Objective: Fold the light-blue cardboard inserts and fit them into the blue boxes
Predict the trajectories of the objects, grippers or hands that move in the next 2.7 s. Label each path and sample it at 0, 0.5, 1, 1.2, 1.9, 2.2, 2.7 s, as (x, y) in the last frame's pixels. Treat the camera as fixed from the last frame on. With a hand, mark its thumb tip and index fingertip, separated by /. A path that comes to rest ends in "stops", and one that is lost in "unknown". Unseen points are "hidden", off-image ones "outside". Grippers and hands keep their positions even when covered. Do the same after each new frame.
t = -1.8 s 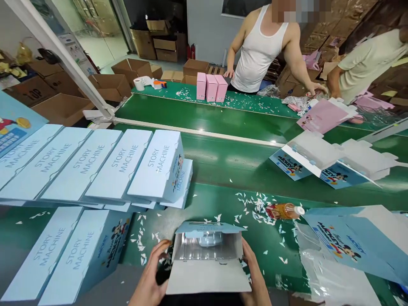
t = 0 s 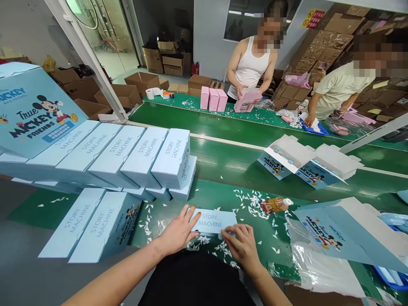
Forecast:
left hand: (198, 232)/(201, 214) (198, 233)/(201, 214) (193, 233)/(203, 221) (193, 234)/(204, 222) (185, 236)/(204, 223) stops
right hand: (227, 237)/(220, 233) (201, 232)/(200, 234) (240, 232)/(235, 219) (223, 239)/(217, 229) (231, 242)/(216, 229) (229, 240)/(218, 225) (232, 237)/(219, 228)

